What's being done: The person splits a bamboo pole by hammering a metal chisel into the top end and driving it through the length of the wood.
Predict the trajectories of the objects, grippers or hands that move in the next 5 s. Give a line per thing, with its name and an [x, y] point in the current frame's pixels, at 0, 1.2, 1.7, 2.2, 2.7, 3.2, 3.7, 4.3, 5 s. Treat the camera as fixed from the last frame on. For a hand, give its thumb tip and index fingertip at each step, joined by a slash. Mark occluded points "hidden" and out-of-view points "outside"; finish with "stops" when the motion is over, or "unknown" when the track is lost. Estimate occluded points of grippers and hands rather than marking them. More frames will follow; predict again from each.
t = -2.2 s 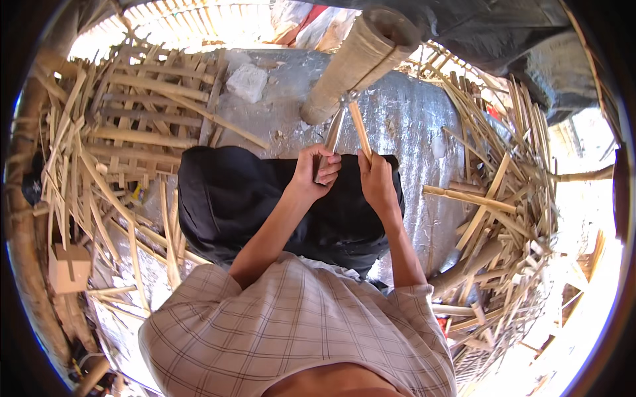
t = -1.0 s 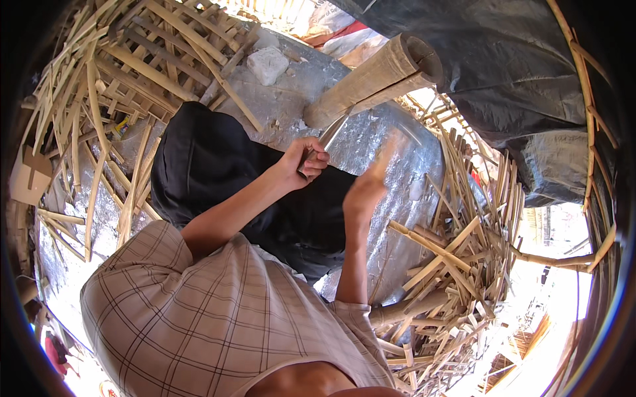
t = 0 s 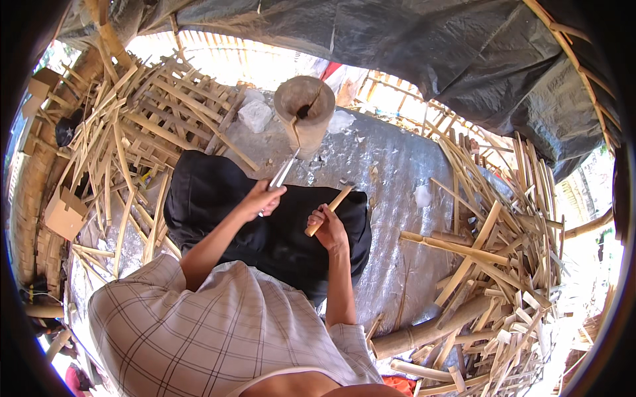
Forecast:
thick cracked bamboo pole: [306, 113] [341, 183] [319, 171] [320, 171] [327, 173] [322, 151] [262, 127] [282, 120] [334, 145]
metal chisel blade: [280, 178] [307, 210] [297, 211] [297, 207] [304, 207] [297, 197] [275, 185] [283, 189] [304, 195]
wooden-handled hammer: [331, 207] [342, 241] [329, 229] [342, 215] [384, 306] [351, 203] [334, 165] [258, 45] [232, 36]
left hand: [286, 189]/[277, 193] [311, 225]/[305, 225] [306, 218]/[302, 219] [306, 218]/[302, 219] [311, 219]/[307, 221] [304, 211]/[300, 212] [286, 199]/[282, 201] [292, 204]/[285, 208] [306, 217]/[300, 214]
right hand: [325, 203]/[322, 208] [320, 271]/[319, 277] [304, 267]/[310, 277] [317, 263]/[328, 272] [325, 287]/[325, 285] [336, 248]/[330, 258] [335, 195]/[314, 194] outside outside

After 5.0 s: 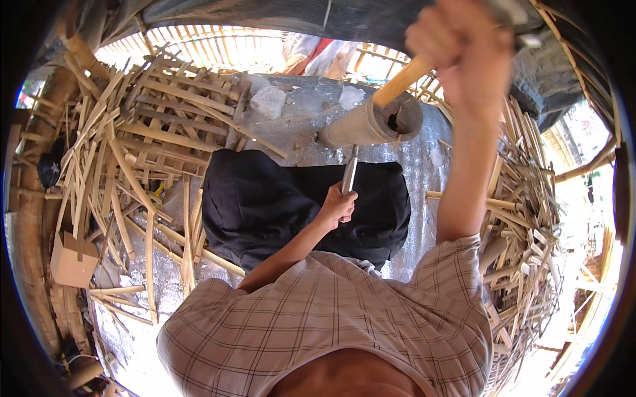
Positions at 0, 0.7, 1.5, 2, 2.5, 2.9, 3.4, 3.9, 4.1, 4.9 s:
thick cracked bamboo pole: [371, 123] [383, 136] [381, 135] [360, 129] [360, 117] [358, 125] [338, 85] [287, 121] [288, 114] [365, 124]
metal chisel blade: [350, 174] [355, 179] [349, 176] [342, 173] [335, 169] [336, 173] [320, 142] [313, 166] [318, 160] [345, 169]
wooden-handled hammer: [437, 55] [529, 100] [527, 166] [429, 122] [526, 158] [444, 124] [475, 202] [417, 198] [389, 220] [376, 218]
left hand: [356, 194]/[349, 192] [357, 201]/[353, 197] [348, 199]/[344, 194] [347, 197]/[343, 193] [342, 189]/[336, 188] [345, 196]/[340, 193] [325, 158]/[319, 159] [326, 179]/[321, 180] [332, 173]/[327, 177] [353, 185]/[350, 180]
right hand: outside/[483, 26] [562, 73]/[557, 107] [584, 192]/[563, 206] [435, 111]/[435, 110] [571, 194]/[557, 197] [494, 98]/[483, 115] [520, 200]/[505, 221] [428, 167]/[430, 178] [384, 193]/[393, 197] [370, 224]/[373, 235]

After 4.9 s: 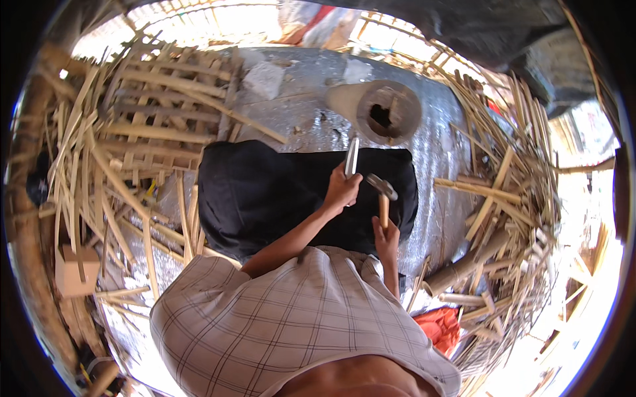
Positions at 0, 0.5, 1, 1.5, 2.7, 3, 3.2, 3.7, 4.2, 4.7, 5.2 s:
thick cracked bamboo pole: [376, 109] [337, 105] [304, 87] [290, 78] [290, 71] [282, 74] [283, 74] [288, 75] [290, 74] [279, 91] [278, 106]
metal chisel blade: [352, 159] [333, 159] [320, 150] [301, 131] [292, 114] [286, 114] [286, 113] [289, 112] [289, 106] [279, 116] [277, 129]
wooden-handled hammer: [384, 210] [391, 158] [363, 137] [341, 109] [317, 99] [320, 99] [318, 94] [316, 96] [317, 94] [330, 84] [368, 161]
left hand: [360, 176]/[358, 170] [341, 175]/[335, 173] [329, 165]/[324, 167] [312, 143]/[303, 153] [299, 131]/[288, 138] [296, 129]/[286, 136] [296, 129]/[286, 135] [296, 131]/[284, 136] [291, 122]/[281, 129] [292, 120]/[281, 126] [280, 133]/[270, 143]
right hand: [377, 218]/[380, 228] [390, 170]/[380, 178] [358, 153]/[354, 159] [334, 120]/[336, 126] [314, 106]/[311, 117] [307, 108]/[307, 121] [310, 101]/[305, 116] [312, 101]/[306, 115] [315, 98]/[310, 111] [324, 94]/[322, 99] [355, 169]/[359, 172]

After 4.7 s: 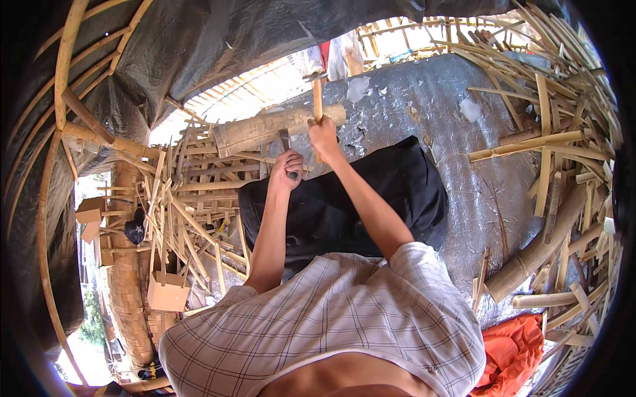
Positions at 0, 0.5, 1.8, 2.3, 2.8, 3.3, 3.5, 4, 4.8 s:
thick cracked bamboo pole: [278, 127] [279, 138] [331, 76] [315, 70] [278, 79] [270, 78] [265, 83] [260, 85] [261, 78]
metal chisel blade: [286, 145] [284, 155] [331, 122] [312, 119] [289, 114] [281, 115] stops
wooden-handled hammer: [318, 105] [379, 159] [395, 166] [389, 108] [352, 105] [330, 102] [330, 101] [312, 102] [317, 100]
left hand: [299, 145]/[290, 152] [288, 157]/[282, 167] [343, 128]/[336, 132] [321, 121]/[313, 128] [299, 117]/[290, 128] [290, 119]/[284, 129] [286, 119]/[282, 128] [282, 117]/[275, 127] [288, 115]/[281, 125]
right hand: [315, 116]/[319, 120] [367, 170]/[374, 172] [394, 167]/[396, 173] [389, 105]/[386, 117] [344, 104]/[342, 115] [322, 109]/[321, 122] [324, 109]/[324, 122] [313, 107]/[314, 118] [319, 105]/[319, 118]

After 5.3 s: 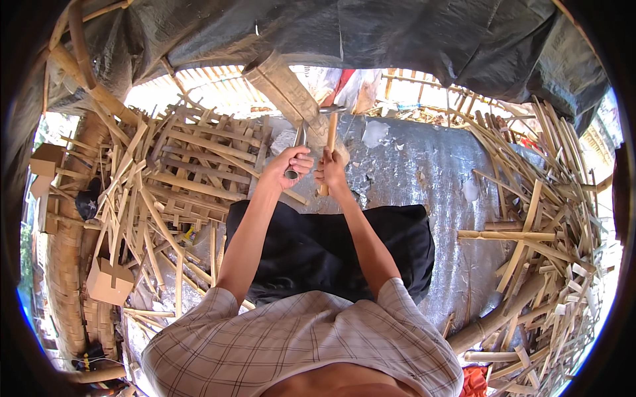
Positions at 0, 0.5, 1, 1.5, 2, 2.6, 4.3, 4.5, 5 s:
thick cracked bamboo pole: [295, 101] [294, 104] [315, 116] [333, 139] [346, 138] [346, 140] [366, 139] [358, 134] [330, 125]
metal chisel blade: [300, 140] [301, 144] [317, 158] [315, 194] [320, 195] [321, 202] [341, 197] [336, 196] [320, 190]
wooden-handled hammer: [331, 141] [350, 144] [362, 160] [379, 211] [391, 198] [388, 204] [384, 205] [369, 209] [359, 199]
left hand: [306, 148]/[293, 155] [310, 153]/[295, 158] [328, 169]/[316, 173] [319, 212]/[309, 210] [323, 209]/[319, 208] [321, 217]/[318, 219] [349, 214]/[341, 215] [342, 213]/[337, 213] [327, 208]/[324, 206]
right hand: [332, 143]/[328, 157] [343, 145]/[336, 157] [355, 165]/[355, 176] [368, 219]/[375, 223] [397, 201]/[384, 211] [381, 199]/[372, 208] [374, 204]/[367, 216] [366, 205]/[360, 216] [352, 203]/[347, 214]

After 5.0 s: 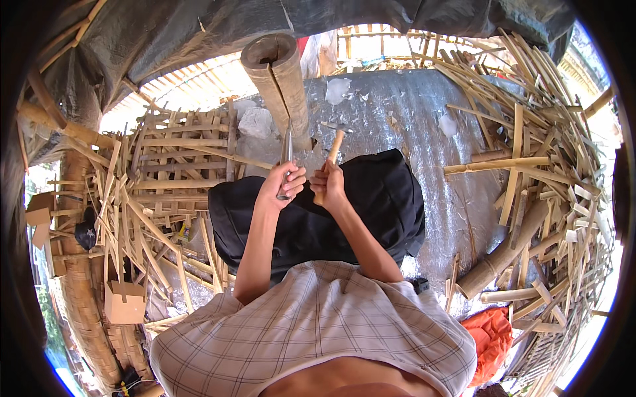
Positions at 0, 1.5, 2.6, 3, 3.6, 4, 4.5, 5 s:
thick cracked bamboo pole: [282, 87] [275, 87] [267, 98] [271, 95] [266, 92] stops
metal chisel blade: [287, 151] [279, 147] [276, 152] [281, 155] [280, 153] [276, 154] stops
wooden-handled hammer: [333, 154] [321, 137] [362, 109] [298, 127] [347, 95] [340, 107] [337, 113] [352, 121]
left hand: [298, 167]/[295, 166] [285, 166]/[281, 166] [285, 155]/[277, 166] [294, 159]/[284, 172] [293, 161]/[284, 170] [289, 161]/[280, 170] stops
right hand: [327, 159]/[323, 171] [316, 140]/[314, 150] [354, 133]/[351, 153] [315, 143]/[327, 143] [342, 123]/[347, 138] [343, 130]/[351, 144] [335, 137]/[344, 141] [348, 132]/[353, 145]

